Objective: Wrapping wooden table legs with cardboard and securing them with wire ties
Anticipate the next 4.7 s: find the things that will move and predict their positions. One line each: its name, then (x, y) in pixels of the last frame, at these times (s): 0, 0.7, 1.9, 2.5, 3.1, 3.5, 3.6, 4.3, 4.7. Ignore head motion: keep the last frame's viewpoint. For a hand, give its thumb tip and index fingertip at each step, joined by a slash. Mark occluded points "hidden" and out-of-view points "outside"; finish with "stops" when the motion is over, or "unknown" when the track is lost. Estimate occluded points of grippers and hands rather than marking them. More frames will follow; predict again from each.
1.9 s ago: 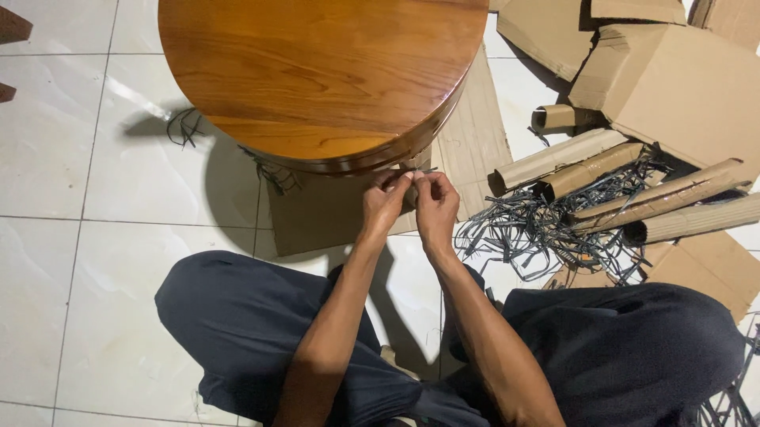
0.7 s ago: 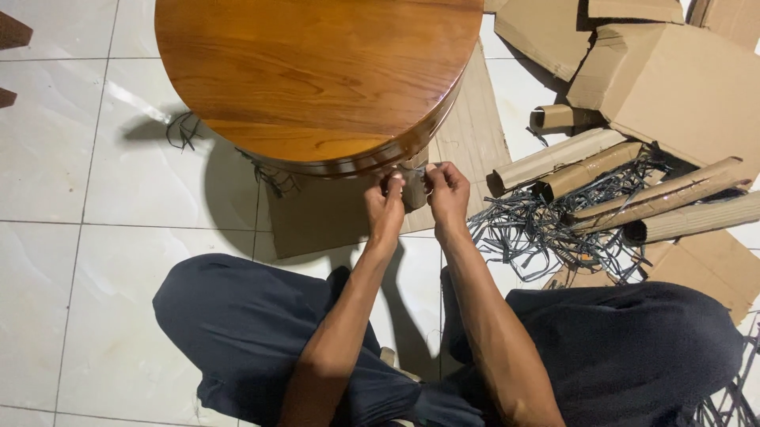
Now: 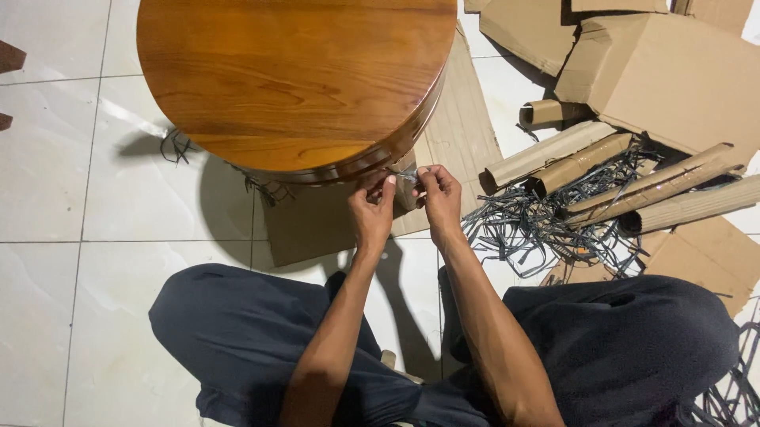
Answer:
dark gray tie strip: hidden hidden (497, 204) (450, 181) (396, 215) (437, 153) (417, 139) (400, 173) (392, 194)
left hand: (394, 178)/(391, 186) (389, 183)/(387, 185) (354, 193)/(358, 187) (385, 201)/(388, 202) (390, 224)/(395, 221) (381, 199)/(381, 191) (374, 174)/(370, 167) (360, 185)/(352, 167) (363, 191)/(369, 177)
right hand: (420, 171)/(417, 178) (420, 170)/(415, 174) (493, 210)/(500, 201) (428, 201)/(427, 194) (406, 210)/(399, 207) (436, 167)/(429, 161) (421, 152)/(414, 148) (415, 171)/(414, 172) (411, 200)/(408, 201)

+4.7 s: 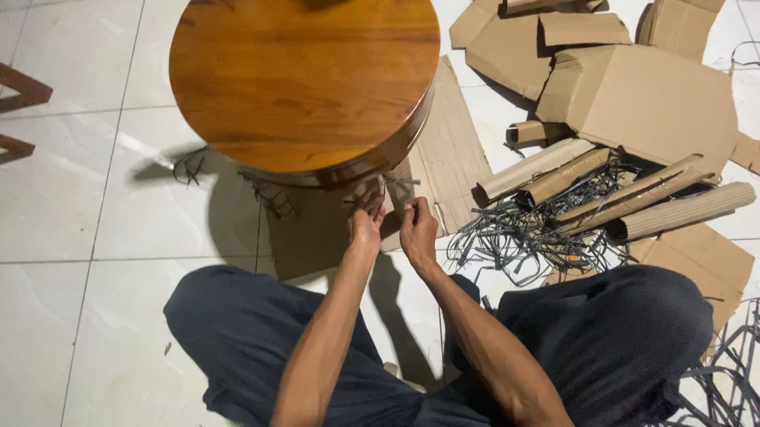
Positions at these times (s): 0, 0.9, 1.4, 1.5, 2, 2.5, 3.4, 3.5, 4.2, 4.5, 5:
dark gray tie strip: (392, 204) (401, 206) (424, 153) (413, 171) (404, 186) (407, 210) (415, 225) (415, 226) (415, 224) (401, 225) (402, 209)
left hand: (365, 203)/(370, 190) (403, 206)/(398, 209) (380, 189)/(380, 193) (380, 186)/(379, 190) (380, 191)/(376, 192) (390, 204)/(388, 202) (409, 220)/(412, 229) (408, 221)/(410, 228) (396, 222)/(396, 234) (392, 219)/(394, 233) (393, 207)/(393, 224)
right hand: (410, 207)/(407, 208) (404, 219)/(400, 219) (414, 162)/(411, 162) (410, 167)/(408, 169) (416, 174)/(411, 180) (426, 212)/(423, 218) (403, 238)/(400, 232) (402, 238)/(399, 234) (413, 224)/(409, 230) (410, 224)/(402, 231) (409, 211)/(406, 210)

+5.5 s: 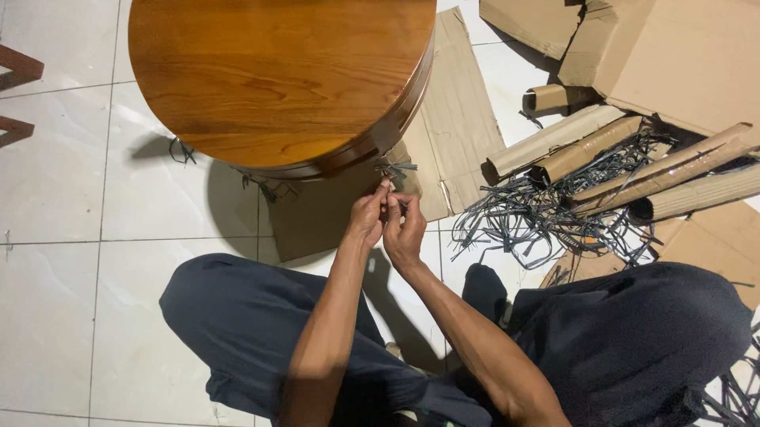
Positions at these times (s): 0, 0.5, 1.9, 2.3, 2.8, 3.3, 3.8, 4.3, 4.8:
dark gray tie strip: (389, 187) (395, 186) (396, 192) (402, 192) (398, 195) (394, 200) (401, 178) (406, 177) (390, 193)
left hand: (386, 181)/(388, 196) (390, 188)/(394, 191) (397, 191)/(396, 203) (397, 196)/(393, 209) (389, 200)/(385, 201) (381, 199)/(382, 212) (374, 197)/(371, 204) (388, 187)/(384, 191) (388, 193)/(387, 195)
right hand: (391, 197)/(388, 198) (400, 185)/(395, 190) (399, 194)/(400, 197) (407, 193)/(410, 193) (412, 193)/(416, 182) (416, 194)/(410, 190) (445, 169)/(437, 165) (438, 173)/(430, 171) (396, 205)/(390, 202)

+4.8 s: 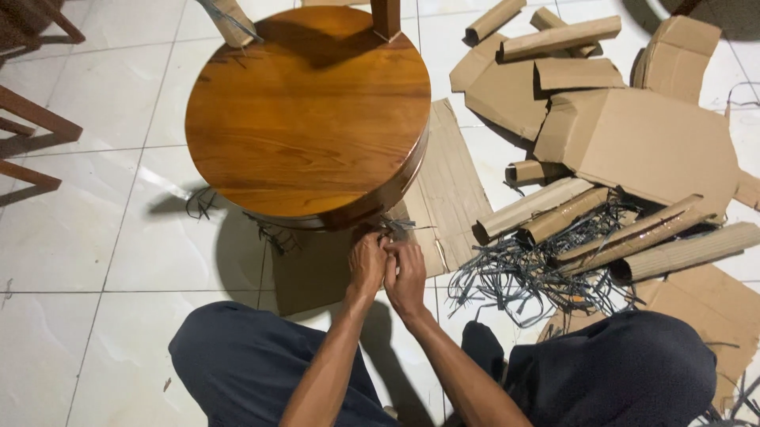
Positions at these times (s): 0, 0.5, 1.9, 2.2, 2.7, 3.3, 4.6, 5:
dark gray tie strip: (387, 241) (392, 236) (396, 228) (397, 227) (390, 226) (388, 225) (397, 213) (397, 213)
left hand: (385, 241)/(384, 243) (386, 241)/(378, 241) (383, 232)/(381, 240) (387, 228)/(383, 236) (387, 230)/(384, 225) (390, 234)/(386, 231) (333, 248)/(323, 240) (300, 204)/(289, 234)
right hand: (392, 251)/(387, 249) (399, 238)/(404, 234) (391, 231)/(389, 237) (391, 233)/(392, 237) (394, 232)/(389, 234) (396, 228)/(390, 236) (407, 233)/(414, 204) (396, 241)/(401, 209)

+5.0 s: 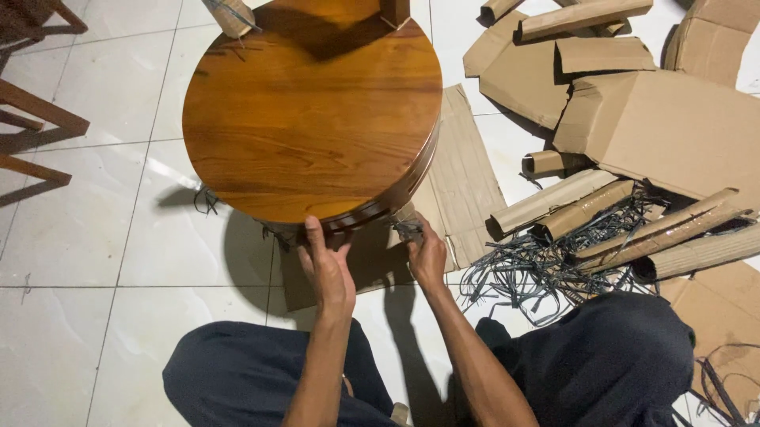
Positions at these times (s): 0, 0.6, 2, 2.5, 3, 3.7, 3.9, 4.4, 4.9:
dark gray tie strip: hidden hidden (486, 250) (429, 255) (414, 263) (404, 262) (396, 271) (404, 206) (409, 209)
left hand: (308, 215)/(300, 242) (308, 221)/(290, 239) (373, 242)/(356, 245) (401, 257)/(401, 251) (400, 264)/(400, 260) (390, 281)/(391, 275) (386, 281)/(387, 273) (372, 240)/(365, 224) (383, 240)/(377, 249)
right hand: (410, 245)/(414, 213) (414, 247)/(427, 226) (465, 262)/(472, 248) (400, 292)/(397, 281) (414, 277)/(409, 270) (403, 268)/(410, 254) (411, 259)/(404, 263) (416, 202)/(409, 203) (419, 204)/(419, 206)

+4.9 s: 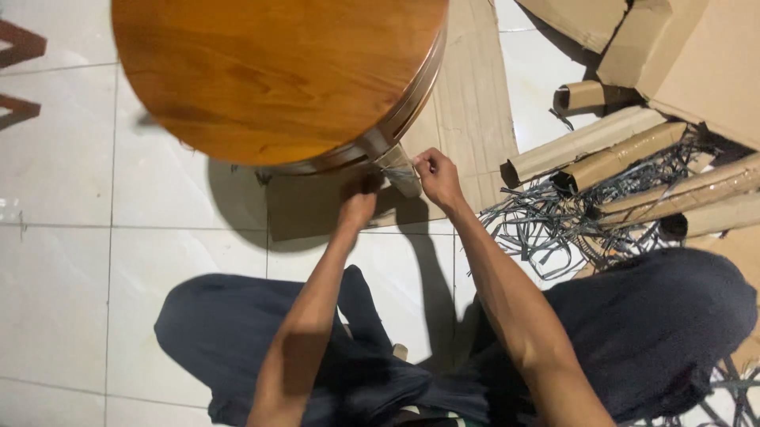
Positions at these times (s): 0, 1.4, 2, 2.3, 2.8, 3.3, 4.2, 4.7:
dark gray tie strip: (404, 166) (373, 213) (371, 212) (375, 212) (379, 217) (377, 216) (377, 195) (384, 190)
left hand: (376, 199)/(371, 207) (368, 212)/(371, 218) (370, 219)/(374, 225) (374, 223)/(375, 228) (379, 229)/(379, 238) (377, 227)/(379, 234) (380, 192)/(380, 205) (346, 186)/(354, 182)
right hand: (414, 163)/(415, 165) (374, 213)/(373, 212) (381, 217)/(371, 199) (380, 205)/(377, 200) (377, 209)/(372, 201) (368, 212)/(365, 203) (376, 204)/(369, 205) (405, 183)/(392, 188)

